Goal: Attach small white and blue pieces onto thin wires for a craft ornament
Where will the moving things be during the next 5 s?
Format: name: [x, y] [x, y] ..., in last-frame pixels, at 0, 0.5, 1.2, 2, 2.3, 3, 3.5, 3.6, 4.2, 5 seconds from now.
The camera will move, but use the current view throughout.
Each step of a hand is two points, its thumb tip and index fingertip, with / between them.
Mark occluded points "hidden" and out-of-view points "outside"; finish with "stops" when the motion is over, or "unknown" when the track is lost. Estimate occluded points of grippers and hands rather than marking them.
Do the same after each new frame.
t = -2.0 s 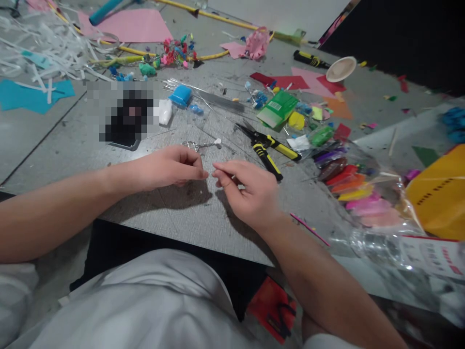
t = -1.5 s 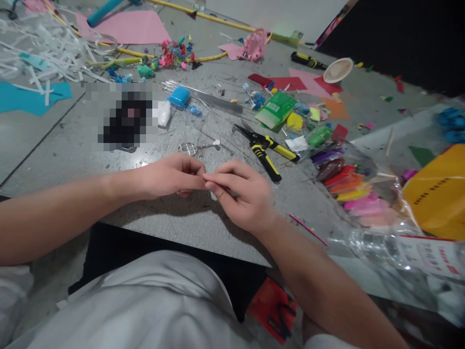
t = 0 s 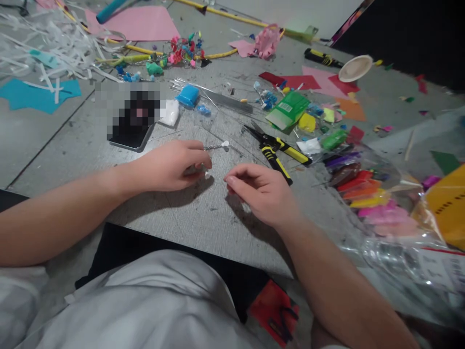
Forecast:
small white clay piece: [208, 174] [214, 176] [229, 182] [226, 160] [227, 160] [227, 160] [227, 159] [227, 159] [227, 159] [232, 176]
left hand: [195, 172]/[205, 175] [202, 172]/[210, 181] [231, 187]/[232, 185] [230, 166]/[231, 158] [230, 166]/[230, 160] [231, 169]/[222, 162] [231, 166]/[225, 162] [232, 167]/[226, 162] [231, 171]/[217, 163] [233, 176]/[229, 177]
right hand: [229, 178]/[225, 181] [223, 184]/[217, 184] [226, 186]/[237, 172] [229, 197]/[238, 156] [222, 207]/[232, 153] [221, 214]/[234, 155] [216, 218]/[233, 153] [216, 219]/[233, 153] [207, 219]/[232, 152] [229, 186]/[232, 175]

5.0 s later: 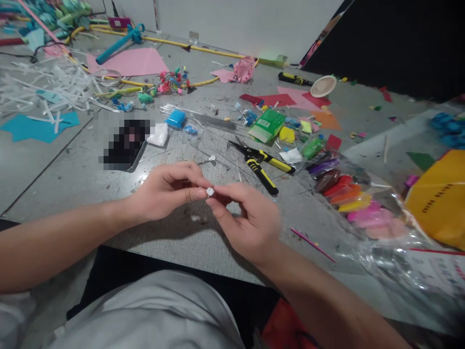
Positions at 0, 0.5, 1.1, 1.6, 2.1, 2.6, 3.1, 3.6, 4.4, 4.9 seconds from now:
white clay in clear wrapper: [157, 135] [157, 135] [157, 135] [157, 135] [157, 135] [158, 135] [168, 151] [165, 202] [162, 205] [177, 205]
small white clay piece: [210, 192] [211, 194] [208, 193] [216, 192] [212, 183] [204, 198] [204, 217] stops
left hand: [213, 192]/[213, 192] [213, 205]/[214, 199] [213, 201]/[205, 196] [208, 210]/[216, 197] [183, 173]/[184, 164] [168, 145]/[164, 136] [168, 160]/[169, 146] [195, 193]/[199, 179] [199, 200]/[191, 196] [194, 197]/[192, 197]
right hand: [212, 200]/[212, 190] [214, 200]/[214, 197] [208, 200]/[212, 194] [214, 198]/[217, 189] [211, 187]/[213, 179] [204, 201]/[206, 197] [212, 182]/[213, 180] [206, 191]/[199, 182] [201, 199]/[194, 190] [198, 193]/[197, 194]

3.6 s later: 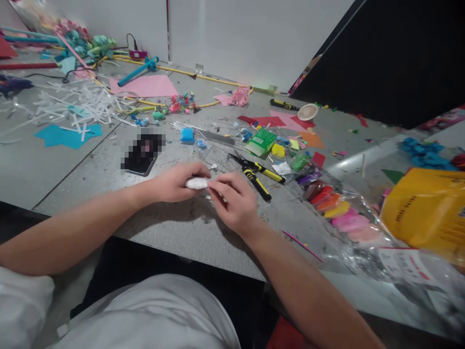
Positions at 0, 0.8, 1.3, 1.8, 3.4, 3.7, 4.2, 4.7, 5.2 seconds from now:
white clay in clear wrapper: [197, 183] [191, 184] [195, 193] [198, 191] [210, 188] [200, 180] [198, 182] [198, 184] [202, 194]
left hand: [200, 196]/[204, 184] [203, 202]/[196, 199] [198, 201]/[196, 201] [194, 197]/[201, 195] [219, 201]/[211, 197] [214, 182]/[205, 185] [216, 189]/[207, 187] [213, 193]/[212, 187] [214, 205]/[217, 195]
right hand: [212, 192]/[207, 184] [207, 199]/[201, 191] [204, 194]/[203, 196] [201, 191]/[210, 194] [213, 192]/[211, 195] [244, 170]/[238, 175] [222, 182]/[226, 179] [218, 192]/[208, 186] [211, 196]/[209, 196]

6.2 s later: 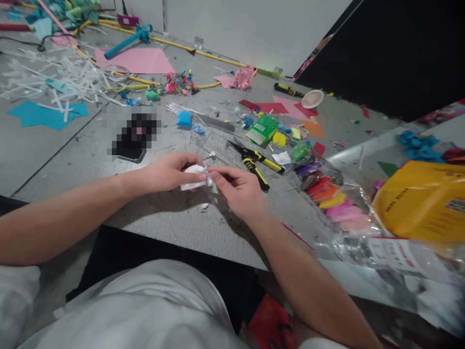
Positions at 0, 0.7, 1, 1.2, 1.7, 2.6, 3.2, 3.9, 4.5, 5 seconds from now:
wire ornament frame with white tip: [206, 158] [206, 158] [206, 158] [206, 158] [206, 158] [206, 158] [200, 163] [211, 159] [218, 164] [221, 168]
white clay in clear wrapper: [195, 176] [195, 173] [196, 176] [196, 177] [200, 183] [182, 156] [170, 139] stops
small white clay piece: [205, 206] [205, 206] [205, 206] [205, 206] [205, 206] [205, 206] [205, 192] [213, 162] [213, 164] [215, 166]
left hand: [213, 182]/[204, 178] [211, 181]/[208, 175] [215, 171]/[205, 174] [214, 172]/[205, 175] [205, 172]/[195, 174] unknown
right hand: [215, 173]/[209, 172] [203, 185]/[200, 176] [212, 176]/[211, 171] [210, 175]/[213, 173] [213, 177]/[213, 181] [209, 211]/[209, 197] [206, 195]/[207, 192] [215, 167]/[211, 162] [216, 169]/[212, 162] [217, 171]/[214, 163]

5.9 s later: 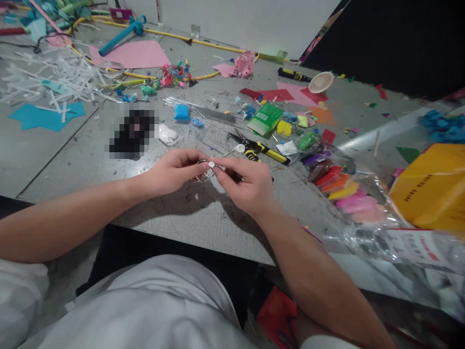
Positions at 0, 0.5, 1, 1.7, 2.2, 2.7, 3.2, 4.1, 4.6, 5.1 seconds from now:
wire ornament frame with white tip: [214, 165] [210, 152] [207, 155] [215, 160] [216, 165] [214, 164] stops
small white clay piece: [211, 165] [204, 153] [202, 158] [209, 164] [209, 170] [209, 168] [210, 165] stops
left hand: [220, 170]/[210, 174] [214, 163]/[204, 163] [213, 172]/[203, 159] [215, 175]/[210, 161] [216, 179]/[209, 167] [217, 175]/[209, 172] [219, 169]/[213, 166] [217, 170]/[212, 163] [215, 169]/[212, 164] [215, 173]/[209, 161]
right hand: [215, 170]/[209, 160] [230, 174]/[238, 163] [223, 159]/[234, 158] [218, 166]/[217, 164] [215, 172]/[215, 167] [213, 171]/[212, 168] [216, 168]/[214, 168] [214, 170]/[216, 161] [216, 169]/[212, 166] [213, 170]/[212, 168]

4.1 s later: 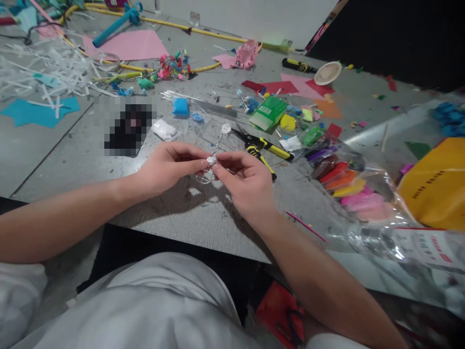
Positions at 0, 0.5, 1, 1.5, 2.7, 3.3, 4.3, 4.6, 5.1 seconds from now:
wire ornament frame with white tip: [214, 157] [212, 157] [212, 157] [212, 158] [205, 169] stops
white clay in clear wrapper: [163, 129] [163, 129] [163, 129] [163, 129] [163, 129] [163, 129] [167, 130] [168, 138] [174, 134]
small white clay piece: [211, 160] [210, 160] [210, 160] [211, 161] [202, 168] stops
left hand: [218, 166]/[212, 159] [216, 166]/[212, 160] [215, 170]/[209, 157] [214, 165]/[209, 159] [203, 169]/[201, 163] [184, 150]/[186, 148] [174, 125]/[175, 133] [180, 130]/[173, 137] [177, 127]/[179, 127]
right hand: [215, 166]/[216, 158] [216, 166]/[212, 163] [213, 167]/[212, 164] [214, 165]/[214, 160] [230, 164]/[225, 162] [235, 151]/[242, 157] [237, 146]/[231, 153] [226, 153]/[225, 160] [214, 137]/[215, 141]

